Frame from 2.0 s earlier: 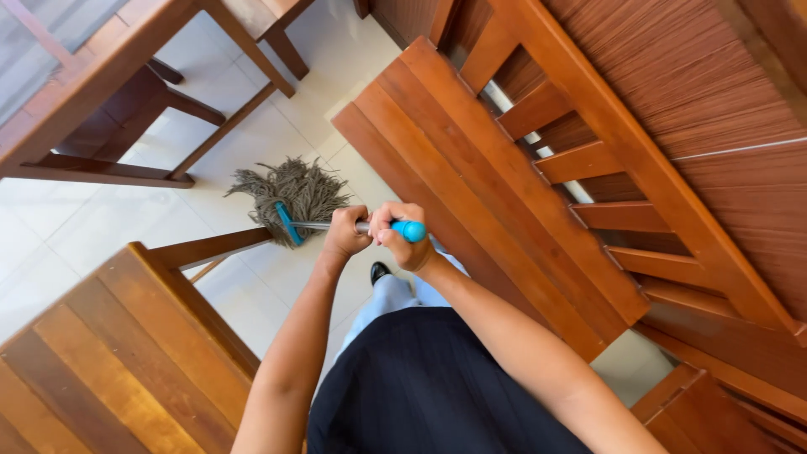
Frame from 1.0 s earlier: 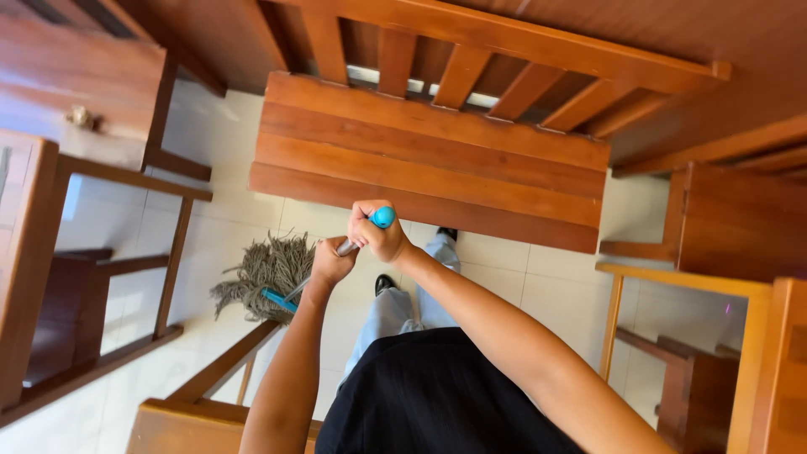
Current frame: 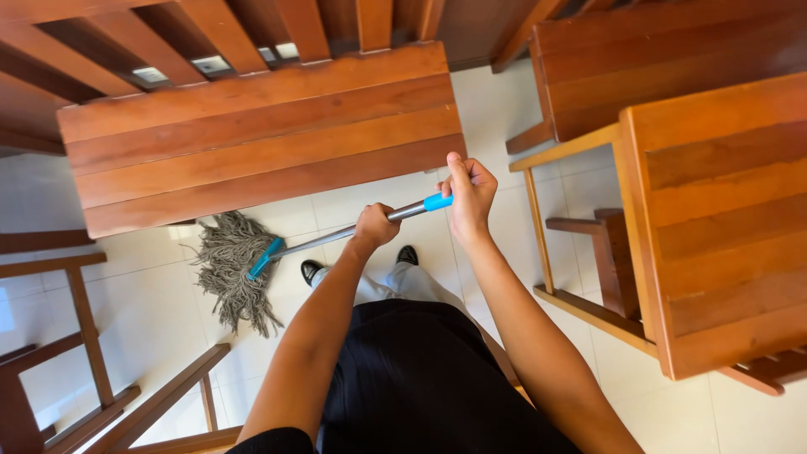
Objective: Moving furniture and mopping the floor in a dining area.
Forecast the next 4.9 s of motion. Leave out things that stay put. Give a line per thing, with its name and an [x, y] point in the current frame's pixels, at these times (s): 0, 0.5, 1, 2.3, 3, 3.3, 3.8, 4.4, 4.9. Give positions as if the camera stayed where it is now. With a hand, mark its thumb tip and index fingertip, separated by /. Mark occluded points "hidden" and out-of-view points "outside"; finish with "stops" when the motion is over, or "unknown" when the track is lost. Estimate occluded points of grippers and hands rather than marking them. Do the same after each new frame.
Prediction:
grey string mop with blue-tipped metal handle: [280, 253] [268, 254] [130, 299] outside outside outside outside outside outside
left hand: [398, 218]/[397, 218] [393, 229]/[391, 229] [265, 244]/[265, 246] [2, 252]/[13, 265] outside outside outside outside outside
right hand: [454, 155]/[460, 184] [439, 176]/[454, 197] [250, 208]/[271, 223] outside outside outside outside outside outside

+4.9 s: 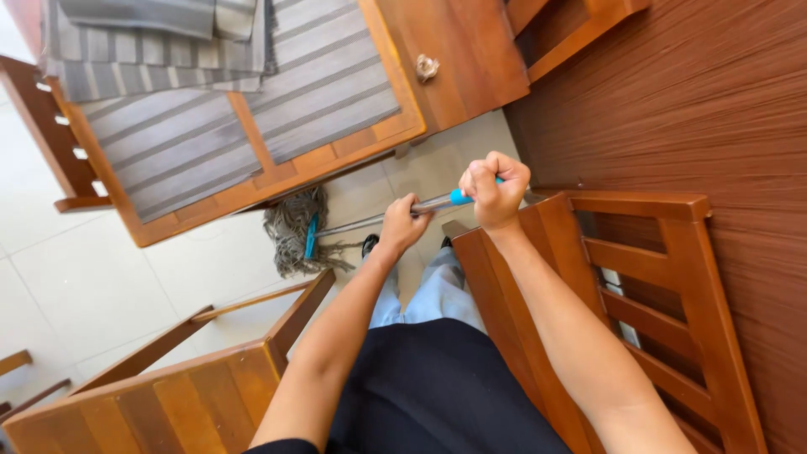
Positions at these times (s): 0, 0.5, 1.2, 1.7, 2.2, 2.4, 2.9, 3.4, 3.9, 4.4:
grey string mop with blue-tipped metal handle: [325, 232] [273, 261] [336, 269] [481, 207] [473, 195] [423, 201] [346, 240] [358, 242] [479, 221] [442, 246]
left hand: [439, 216]/[418, 211] [372, 227]/[367, 240] [405, 238]/[399, 252] [502, 202]/[493, 220] [483, 202]/[493, 191] [459, 194]/[453, 191] [329, 242]/[320, 253] [334, 242]/[327, 260] [451, 219]/[446, 234] [405, 252]/[397, 265]
right hand: [474, 164]/[491, 187] [393, 207]/[406, 228] [425, 249]/[431, 263] [559, 255]/[565, 262] [527, 228]/[534, 235] [463, 222]/[475, 225] [210, 317]/[230, 311] [231, 325]/[246, 320] [392, 278]/[409, 275] [320, 323]/[329, 319]

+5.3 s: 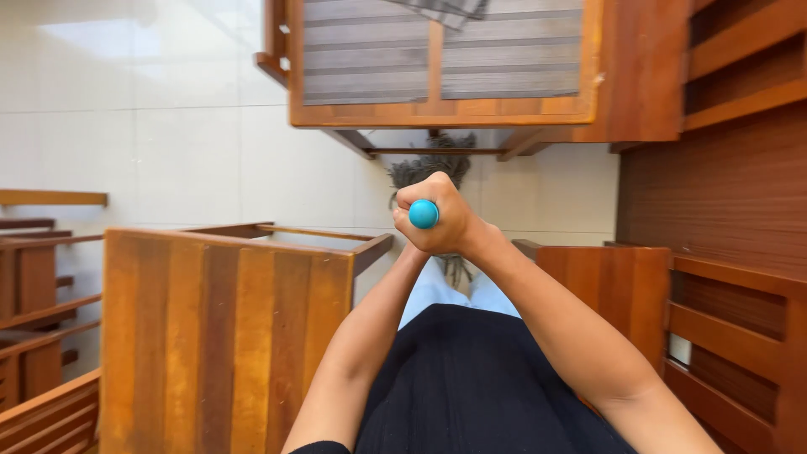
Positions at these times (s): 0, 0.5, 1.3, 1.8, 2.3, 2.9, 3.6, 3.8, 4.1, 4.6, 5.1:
grey string mop with blue-tipped metal handle: [426, 173] [640, 209] [429, 210] [385, 205] [570, 196] [581, 232] [441, 262] [433, 293] [466, 383] outside outside
left hand: [445, 205]/[436, 211] [605, 224]/[591, 227] [424, 222]/[421, 217] [429, 209]/[422, 220] [570, 225]/[559, 239] [568, 253]/[549, 255] [472, 292]/[465, 280] [472, 318]/[468, 309] [493, 393]/[492, 390] outside outside
right hand: [397, 214]/[423, 220] [581, 231]/[608, 238] [365, 249]/[385, 252] [426, 238]/[445, 241] [582, 261]/[612, 268] [513, 282]/[536, 293] [460, 333]/[463, 336] [489, 392]/[488, 392] outside outside outside

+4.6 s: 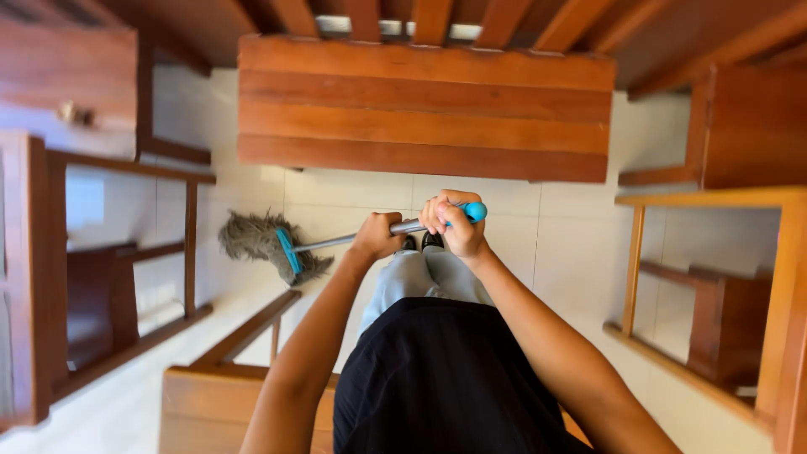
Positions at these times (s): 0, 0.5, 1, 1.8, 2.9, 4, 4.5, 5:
grey string mop with blue-tipped metal handle: [300, 248] [406, 235] [543, 259] [724, 257] outside outside outside outside
left hand: [402, 231]/[398, 231] [485, 249]/[482, 251] [596, 276]/[595, 276] [714, 294]/[723, 297] [784, 372]/[771, 364] outside outside outside
right hand: [442, 206]/[448, 223] [548, 254]/[546, 272] [707, 303]/[706, 322] outside outside outside outside outside

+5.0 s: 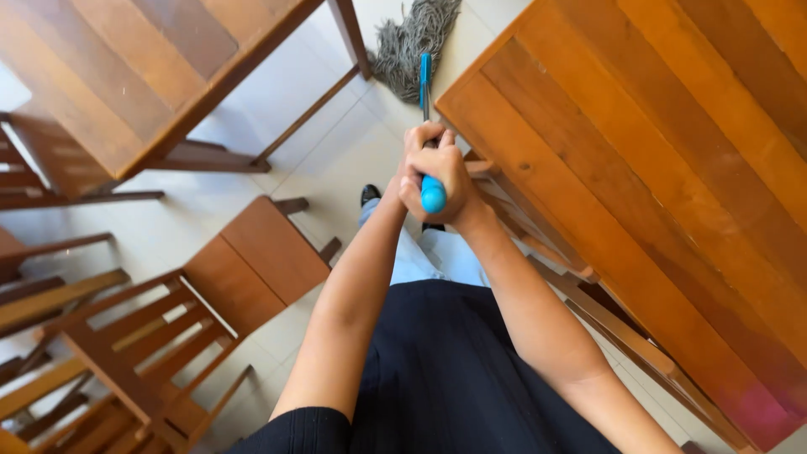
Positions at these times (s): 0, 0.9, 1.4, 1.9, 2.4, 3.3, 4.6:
grey string mop with blue-tipped metal handle: [425, 83] [333, 288] [329, 348] [445, 368] [518, 439] [574, 389] [588, 372]
left hand: [446, 147]/[435, 142] [392, 287]/[380, 290] [375, 339]/[360, 331] [487, 336]/[476, 336] [573, 373]/[554, 374] [636, 310]/[631, 303] [668, 317]/[659, 300]
right hand: [407, 189]/[422, 188] [341, 382]/[356, 380] outside/[337, 451] [510, 435]/[517, 428] [635, 449]/outside [709, 306]/[722, 311] [708, 305]/[698, 320]

